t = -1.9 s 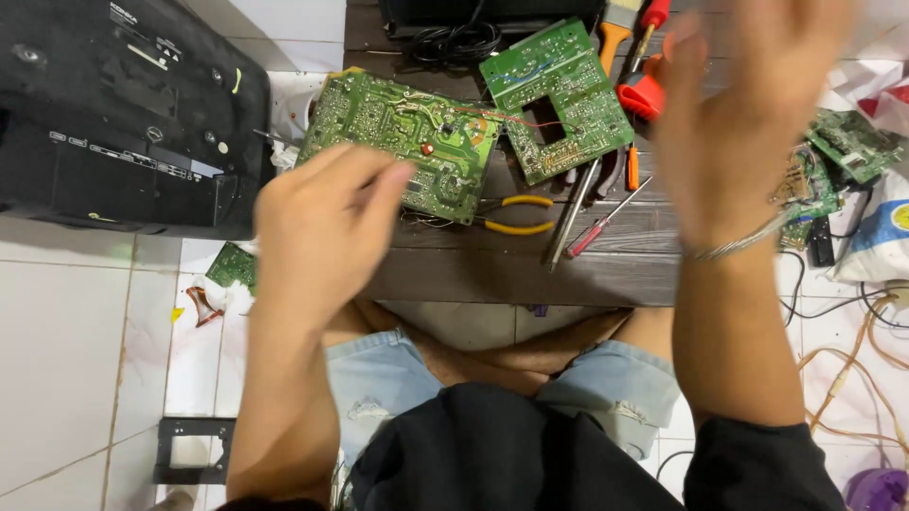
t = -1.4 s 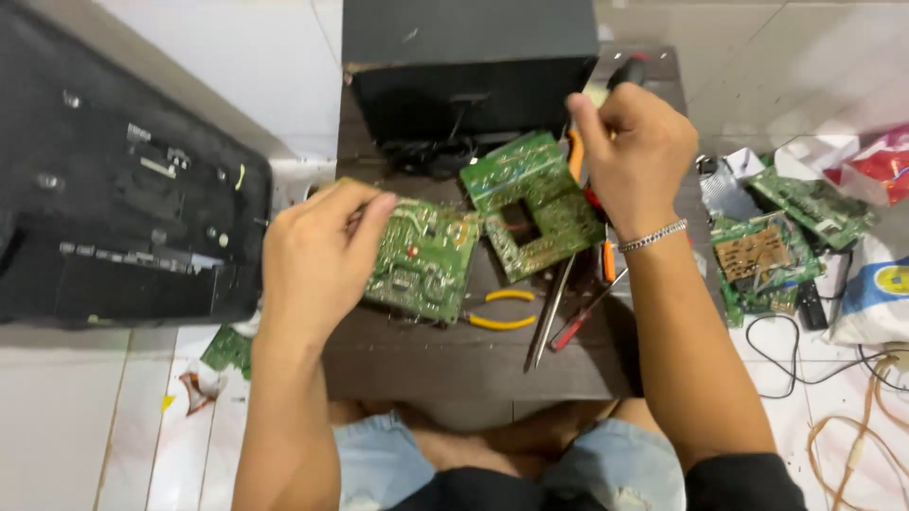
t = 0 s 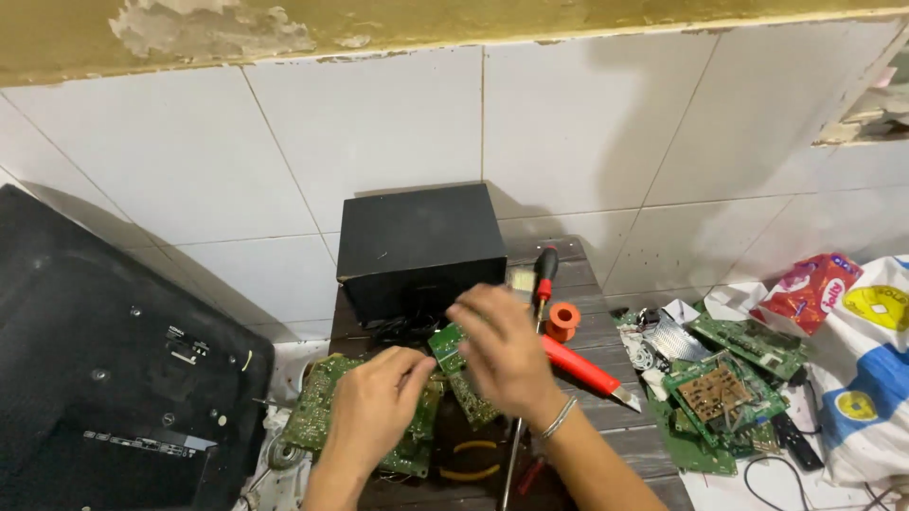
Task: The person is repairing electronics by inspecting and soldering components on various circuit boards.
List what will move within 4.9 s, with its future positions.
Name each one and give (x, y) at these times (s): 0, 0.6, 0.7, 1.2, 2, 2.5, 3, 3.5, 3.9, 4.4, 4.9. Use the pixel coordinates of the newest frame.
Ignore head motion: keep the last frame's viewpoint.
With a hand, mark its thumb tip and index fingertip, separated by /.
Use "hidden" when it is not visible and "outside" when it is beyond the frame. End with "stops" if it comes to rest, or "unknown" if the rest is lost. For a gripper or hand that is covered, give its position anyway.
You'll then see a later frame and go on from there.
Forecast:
small circuit board with rectangular cutout: (463, 372) (463, 372) (463, 372) (463, 372) (463, 372) (463, 372) (463, 372) (483, 371) (477, 368) stops
thin copper wire: hidden hidden hidden hidden (482, 344) (479, 333) (477, 322) (511, 338) (499, 355) (485, 382) (485, 381)
left hand: (426, 367)/(426, 363) (449, 345)/(447, 342) (458, 333)/(451, 340) (457, 337)/(451, 341) (464, 338)/(459, 346) (459, 333)/(456, 342) (448, 331)/(446, 339) (481, 371)/(460, 319) (478, 363)/(460, 314) stops
right hand: (459, 344)/(452, 309) (453, 342)/(442, 310) (462, 329)/(461, 323) (466, 329)/(458, 303) (492, 312)/(516, 335) (464, 336)/(452, 321) (509, 315)/(507, 312) (518, 332)/(517, 322) (505, 346)/(505, 345) stops

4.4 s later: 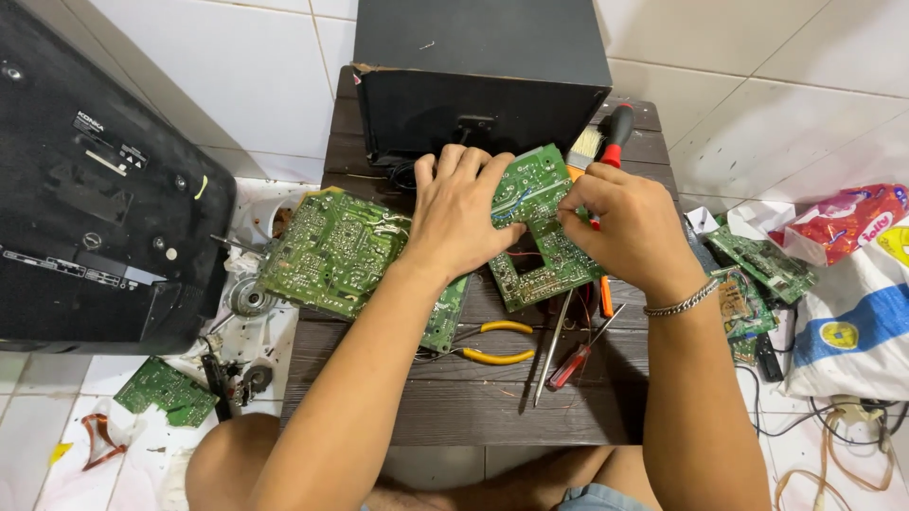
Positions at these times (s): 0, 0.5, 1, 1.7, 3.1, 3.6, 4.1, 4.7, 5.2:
small circuit board with rectangular cutout: (540, 227) (537, 228) (537, 228) (533, 226) (545, 236) (516, 230) (510, 239) stops
thin copper wire: (534, 251) (532, 251) (532, 250) (525, 253) (568, 301) hidden hidden hidden hidden
left hand: (520, 228)/(508, 160) (521, 229)/(507, 159) (521, 228)/(506, 161) (519, 227)/(506, 152) (515, 237)/(503, 163) (510, 231)/(490, 162) (510, 238)/(489, 167) (502, 245)/(489, 165) (505, 246)/(491, 167)
right hand: (567, 216)/(571, 217) (566, 219)/(569, 217) (564, 218)/(570, 218) (535, 209)/(544, 203) (611, 214)/(599, 208) outside outside (771, 188)/(763, 166) (694, 221)/(661, 175)

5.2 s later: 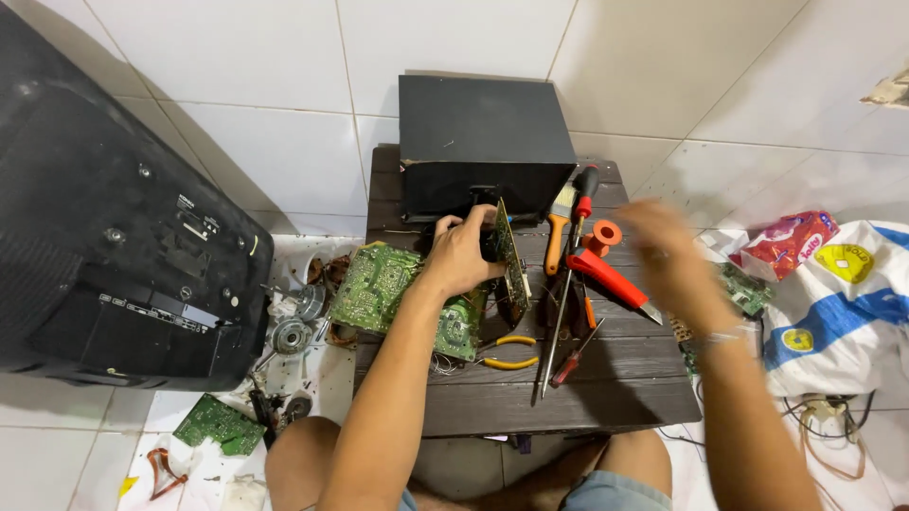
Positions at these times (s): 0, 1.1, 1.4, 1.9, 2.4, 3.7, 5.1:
small circuit board with rectangular cutout: (511, 261) (500, 258) (490, 256) (492, 256) (476, 256) (560, 257) (594, 318)
thin copper wire: hidden (518, 266) hidden hidden hidden hidden (505, 250)
left hand: (509, 272)/(494, 215) (504, 271)/(491, 217) (505, 269)/(493, 217) (500, 276)/(492, 214) (498, 279)/(491, 216) (484, 269)/(482, 259) (497, 217)/(507, 221)
right hand: (641, 245)/(614, 215) (530, 270)/(517, 259) (721, 196)/(717, 193) (554, 263)/(529, 234) (654, 236)/(649, 231) (512, 257)/(511, 261) (545, 294)/(537, 290)

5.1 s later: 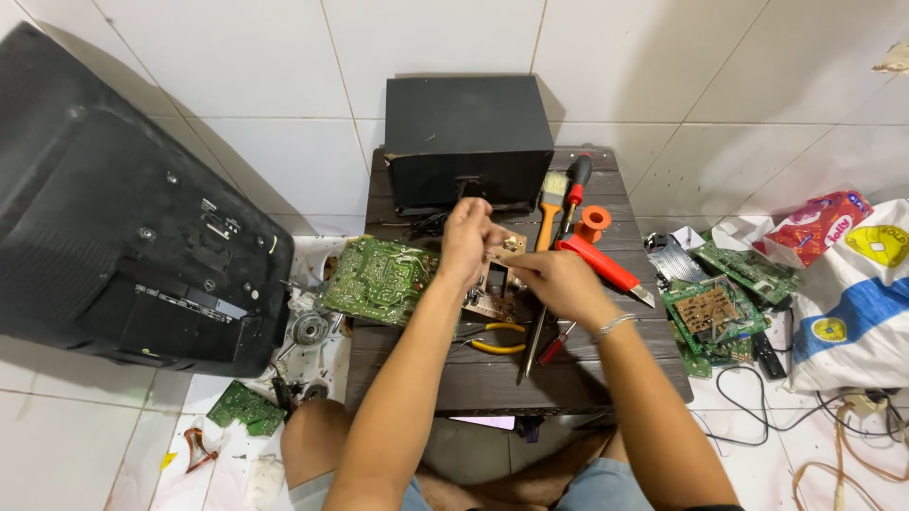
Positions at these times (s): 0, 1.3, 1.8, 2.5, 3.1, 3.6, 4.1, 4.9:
thin copper wire: (486, 234) (474, 203) (526, 215) (493, 190) (448, 198) (470, 190) (495, 208) (458, 207)
left hand: (477, 202)/(487, 206) (491, 193)/(512, 216) (515, 203)/(532, 218) (501, 191)/(508, 189) (464, 185)/(499, 204) (478, 176)/(498, 205) (504, 206)/(511, 247) (473, 191)/(503, 207)
right hand: (521, 273)/(515, 270) (501, 247)/(491, 213) (564, 209)/(550, 224) (510, 199)/(505, 198) (555, 264)/(543, 254) (523, 254)/(510, 246) (535, 214)/(534, 218) (494, 223)/(480, 209)

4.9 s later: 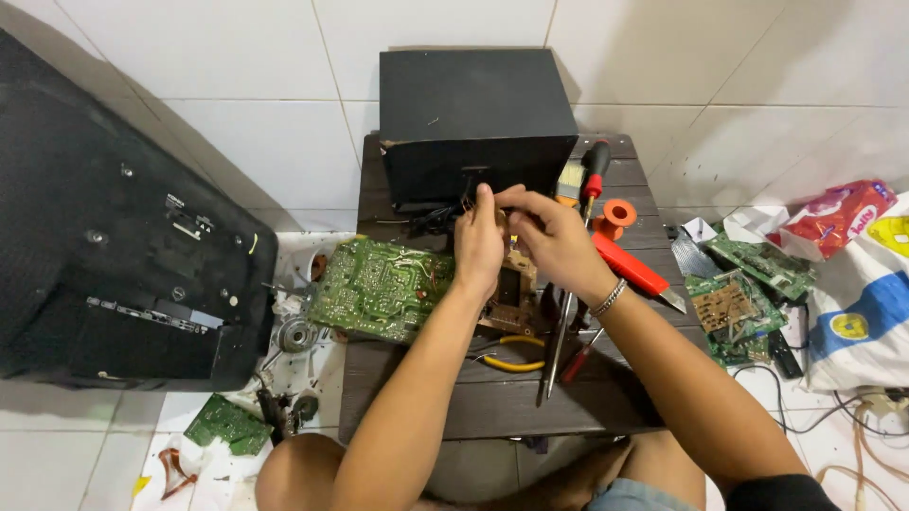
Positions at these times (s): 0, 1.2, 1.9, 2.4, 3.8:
thin copper wire: (469, 200) (470, 186) (501, 198) (505, 199) (529, 194)
left hand: (486, 181)/(519, 199) (481, 174)/(499, 222) (515, 189)/(548, 203) (524, 190)/(525, 237) (540, 198)/(545, 245)
right hand: (512, 219)/(495, 202) (576, 196)/(572, 189) (571, 236)/(561, 231) (596, 193)/(598, 186) (565, 212)/(566, 201)

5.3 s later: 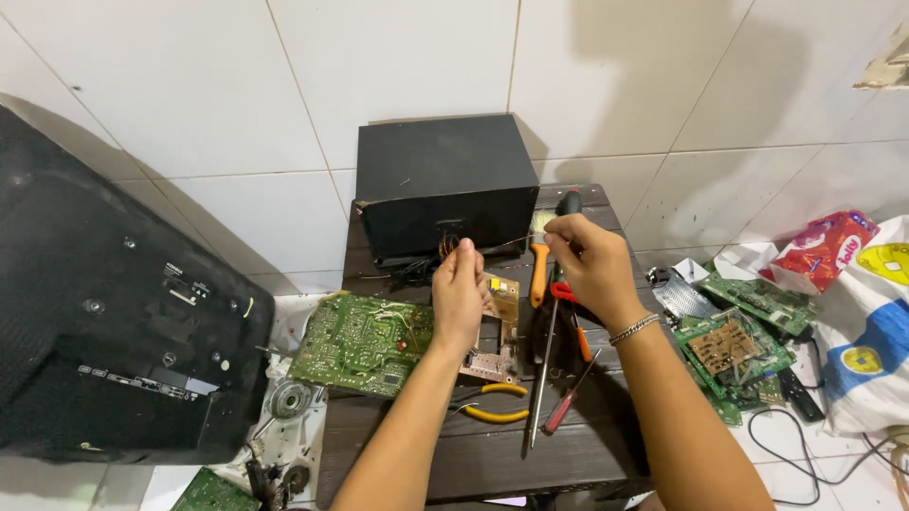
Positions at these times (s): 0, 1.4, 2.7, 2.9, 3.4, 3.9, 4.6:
thin copper wire: (450, 246) (451, 237) (414, 249) (424, 247) (475, 260) (476, 263) (450, 242)
left hand: (460, 243)/(479, 276) (477, 233)/(490, 265) (424, 241)/(457, 271) (441, 243)/(469, 263) (498, 267)/(495, 284) (494, 266)/(492, 282) (471, 265)/(473, 263)
right hand: (551, 240)/(547, 233) (543, 234)/(538, 228) (534, 273)/(534, 273) (545, 250)/(543, 249) (539, 247)/(539, 252) (514, 265)/(509, 259) (490, 290)/(479, 281)

